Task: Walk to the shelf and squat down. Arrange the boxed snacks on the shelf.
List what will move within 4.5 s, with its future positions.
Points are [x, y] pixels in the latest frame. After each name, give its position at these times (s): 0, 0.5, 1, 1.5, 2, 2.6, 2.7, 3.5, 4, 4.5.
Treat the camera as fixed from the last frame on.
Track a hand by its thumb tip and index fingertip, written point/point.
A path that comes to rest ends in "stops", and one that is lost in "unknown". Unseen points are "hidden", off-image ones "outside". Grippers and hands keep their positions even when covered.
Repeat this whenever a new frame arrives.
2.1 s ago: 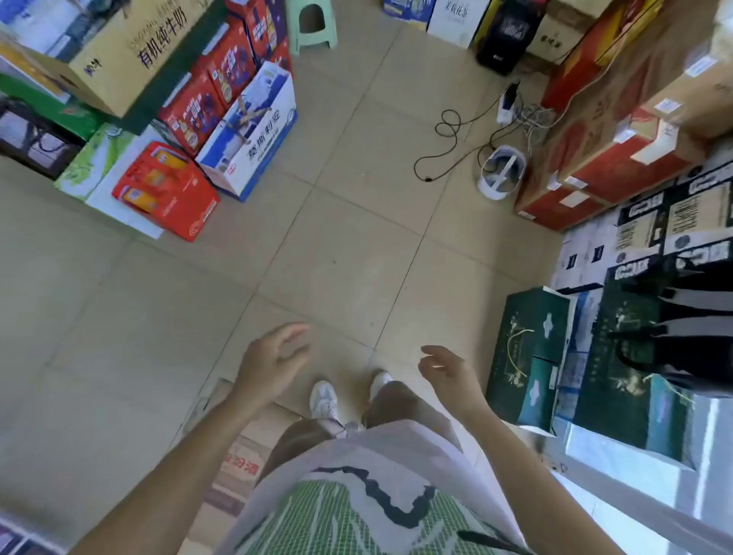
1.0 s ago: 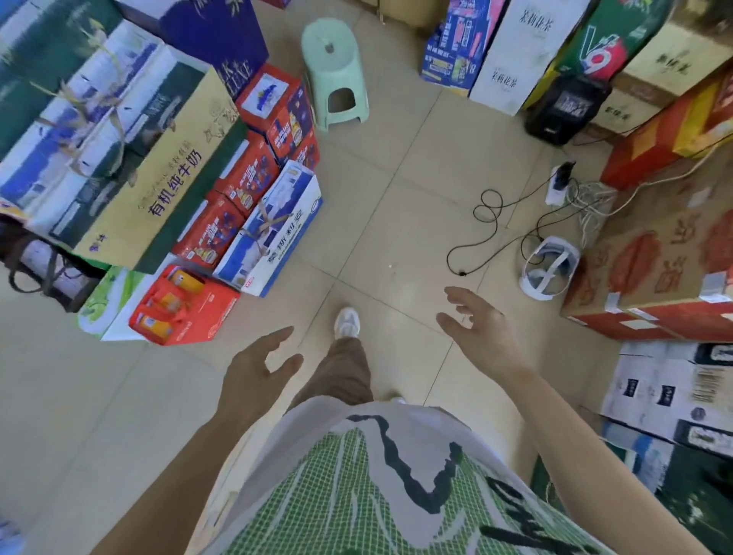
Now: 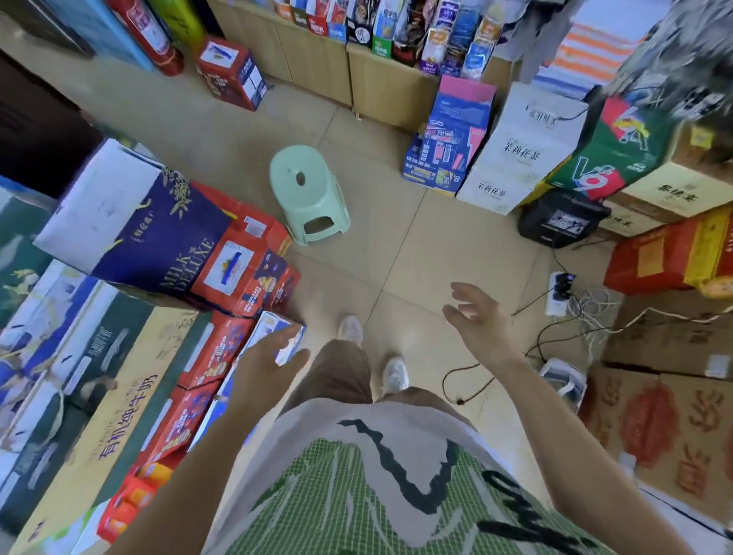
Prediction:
left hand: [305, 353]/[299, 329] [322, 143]/[319, 130] [356, 11]/[351, 5] outside outside outside outside [330, 42]/[334, 21] [352, 21]/[360, 4] [347, 23]/[355, 21]
right hand: [447, 305]/[451, 285] [433, 162]/[437, 148] [457, 37]/[462, 32] outside outside outside [352, 7]/[360, 0] [357, 39]/[361, 23] [380, 39]/[387, 20] [380, 58]/[382, 40]

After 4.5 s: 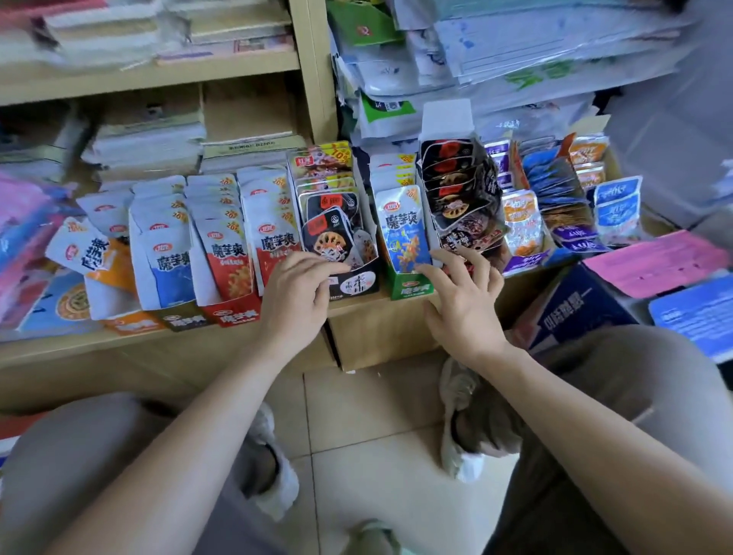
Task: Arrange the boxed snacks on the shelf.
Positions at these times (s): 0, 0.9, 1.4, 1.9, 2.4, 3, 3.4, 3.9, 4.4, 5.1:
green konjac snack box: [402, 231] [404, 229] [436, 207] [456, 195] [376, 226] [362, 266] [339, 257] [332, 242] [317, 235] [299, 233]
black snack box with black and yellow packets: [334, 227] [334, 227] [345, 227] [371, 221] [373, 224] [376, 229] stops
blue konjac snack box: [273, 227] [273, 227] [273, 227] [273, 227] [273, 227] [273, 227] [273, 227] [273, 227] [273, 227] [252, 241]
red konjac snack box: [222, 252] [222, 252] [222, 252] [222, 252] [222, 252] [222, 252] [222, 252] [222, 252] [222, 252] [200, 253]
dark olive konjac snack box: [166, 254] [166, 254] [166, 254] [166, 254] [166, 254] [166, 254] [166, 254] [166, 254] [166, 254] [141, 260]
orange konjac snack box: [107, 263] [107, 263] [107, 263] [107, 263] [107, 263] [107, 263] [107, 263] [107, 263] [95, 265] [82, 266]
left hand: [322, 280]/[341, 266] [317, 306]/[306, 264] [332, 291]/[337, 271] [372, 286]/[384, 256] [299, 341]/[294, 291] [291, 347]/[288, 294] [250, 327]/[229, 288] [257, 346]/[231, 295] [169, 332]/[102, 300] [154, 316]/[114, 320]
right hand: [437, 305]/[422, 270] [385, 286]/[424, 270] [429, 264]/[461, 250] [458, 254]/[487, 234] [396, 294]/[417, 260] [362, 330]/[389, 307] [323, 323]/[368, 283] [319, 304]/[351, 293] [324, 317]/[339, 263] [310, 334]/[305, 272]

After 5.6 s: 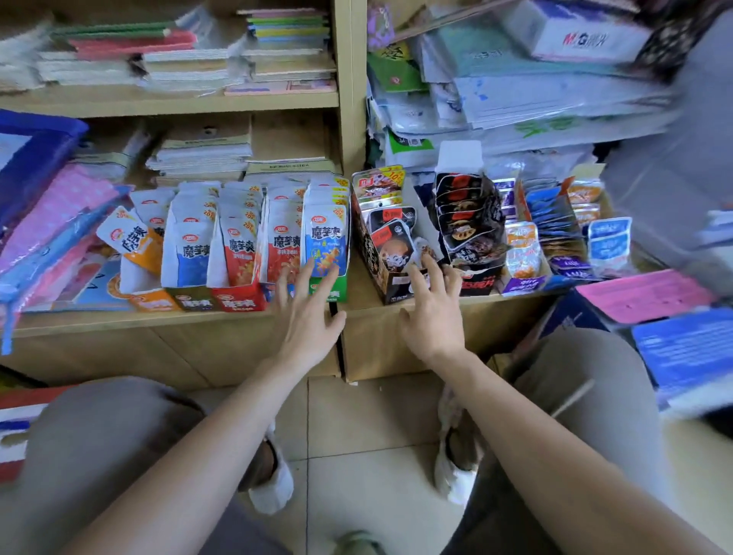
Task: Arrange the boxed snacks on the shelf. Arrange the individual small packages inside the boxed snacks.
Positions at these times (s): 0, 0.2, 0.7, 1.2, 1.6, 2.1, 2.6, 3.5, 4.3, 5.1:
black snack box with black and yellow packets: [392, 235] [383, 231] [385, 222] [377, 227] stops
black snack box with white lid flap: [470, 229] [470, 229] [465, 232] [458, 228] [442, 222] [441, 220] [443, 218] [436, 212] stops
purple snack box: [518, 238] [518, 238] [518, 238] [509, 238] [493, 228] stops
blue and orange snack box: [555, 231] [555, 231] [555, 231] [555, 231] [549, 225] [542, 235] [537, 236] [554, 213] stops
brown snack box with orange packets: [596, 223] [596, 223] [596, 223] [596, 223] [596, 223] [584, 221] [568, 228] [573, 218] stops
blue-topped snack packets: [609, 244] [609, 244] [609, 244] [609, 244] [609, 244] [583, 239] [569, 248] [589, 269] [587, 249] [625, 240]
purple-topped snack packets: [570, 267] [570, 267] [570, 267] [570, 267] [570, 267] [570, 267] [570, 267] hidden [556, 231] [562, 256]
left hand: [342, 311]/[333, 269] [354, 316]/[345, 269] [411, 274]/[410, 250] [447, 267]/[435, 269] [445, 269]/[438, 265] [462, 273]/[462, 259] [478, 277]/[470, 253] [541, 264]/[533, 263] [535, 224]/[534, 227] [541, 271]/[538, 266]
right hand: [408, 314]/[409, 268] [400, 318]/[382, 273] [470, 289]/[495, 258] [498, 305]/[497, 272] [560, 249]/[565, 230] [558, 252]/[589, 212] [576, 260]/[601, 213] [611, 269]/[607, 258] [611, 270]/[620, 246] [640, 234]/[645, 228]

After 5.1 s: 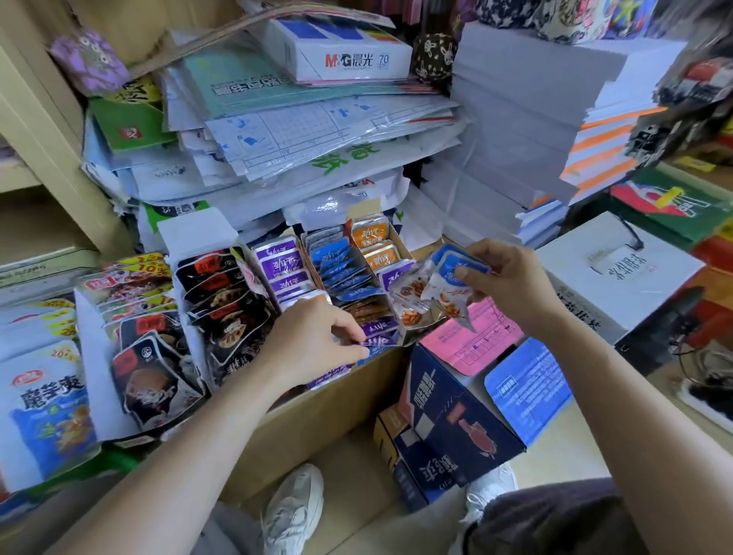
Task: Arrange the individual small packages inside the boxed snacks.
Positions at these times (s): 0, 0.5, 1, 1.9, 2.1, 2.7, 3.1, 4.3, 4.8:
blue-topped snack packets: [444, 283] [438, 286] [438, 279] [424, 258] [425, 259] [423, 260] [421, 228] [397, 235] [339, 254]
blue-topped snack packet: hidden hidden [370, 269] [342, 246] [340, 247] [344, 251] [334, 248] hidden hidden
left hand: [370, 347]/[366, 339] [415, 296]/[421, 273] [380, 265]/[375, 256] [326, 243]/[326, 252] [326, 243]/[321, 256] [327, 254]/[318, 280] [351, 265]/[348, 255] [317, 241]/[323, 228] [304, 241]/[306, 235]
right hand: [457, 271]/[459, 263] [453, 280]/[439, 276] [461, 266]/[461, 271] [447, 243]/[447, 248] [448, 243]/[449, 249] [445, 245]/[447, 249] [445, 228]/[438, 227] [413, 227]/[409, 219] [375, 261]/[371, 248]

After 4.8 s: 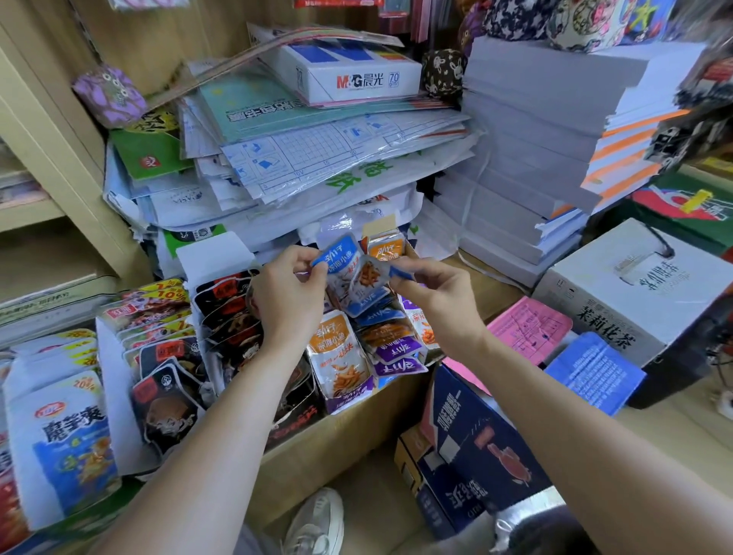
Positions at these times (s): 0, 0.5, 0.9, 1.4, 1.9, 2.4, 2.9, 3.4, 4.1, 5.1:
blue-topped snack packets: [357, 275] [371, 279] [373, 305] hidden hidden hidden hidden hidden hidden hidden
purple-topped snack packets: [399, 356] [399, 356] [399, 356] [396, 356] [436, 287] [452, 290] [427, 298] [431, 296] [427, 300] [368, 324]
orange-topped snack packet: [338, 354] [338, 354] [338, 354] [338, 354] [338, 354] [338, 354] [338, 354] [356, 386] [356, 382] [269, 275]
blue-topped snack packet: hidden hidden hidden hidden hidden hidden hidden [332, 345] [331, 374] [279, 304]
left hand: [321, 262]/[324, 256] [355, 281]/[363, 273] [398, 331]/[392, 303] [373, 307]/[379, 281] [364, 298]/[363, 258] [375, 323]/[376, 273] [343, 352]/[327, 317] [351, 393]/[346, 381] [347, 384]/[356, 355] [237, 271]/[223, 272]
right hand: [395, 280]/[390, 267] [397, 317]/[380, 295] [403, 300]/[406, 289] [408, 377]/[401, 347] [457, 282]/[454, 276] [473, 282]/[470, 269] [444, 288]/[443, 273] [448, 282]/[448, 269] [444, 284]/[445, 268] [384, 309]/[382, 296]

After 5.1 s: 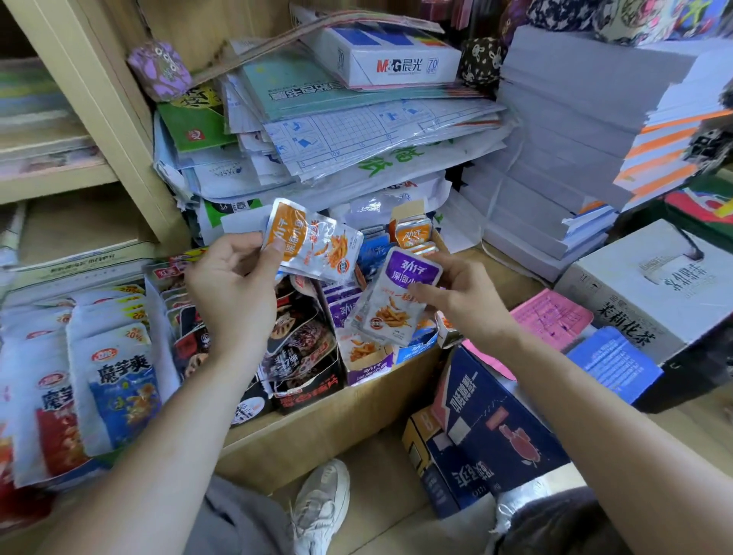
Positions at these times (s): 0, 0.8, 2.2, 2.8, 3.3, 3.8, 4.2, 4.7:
purple-topped snack packets: [396, 298] [358, 332] [358, 332] hidden hidden hidden hidden hidden
purple-topped snack packet: [456, 296] [456, 296] [391, 310] [377, 318] [363, 333] [369, 334] stops
orange-topped snack packet: [313, 241] [354, 237] [336, 226] [325, 220] [319, 213] [422, 247] [508, 238] [458, 285]
blue-topped snack packet: [315, 272] [350, 269] [338, 261] [328, 257] [330, 255] [413, 299] [394, 231] [369, 224]
left hand: [278, 239]/[268, 238] [318, 235]/[308, 236] [296, 231]/[289, 236] [284, 225]/[276, 232] [277, 221]/[275, 232] [386, 244]/[378, 248] [371, 232]/[364, 220] [347, 225]/[338, 220]
right hand: [411, 286]/[409, 274] [475, 264]/[466, 250] [406, 296]/[405, 292] [389, 296]/[384, 278] [364, 333]/[361, 295] [438, 264]/[443, 241] [510, 244]/[518, 245] [470, 299]/[477, 280]

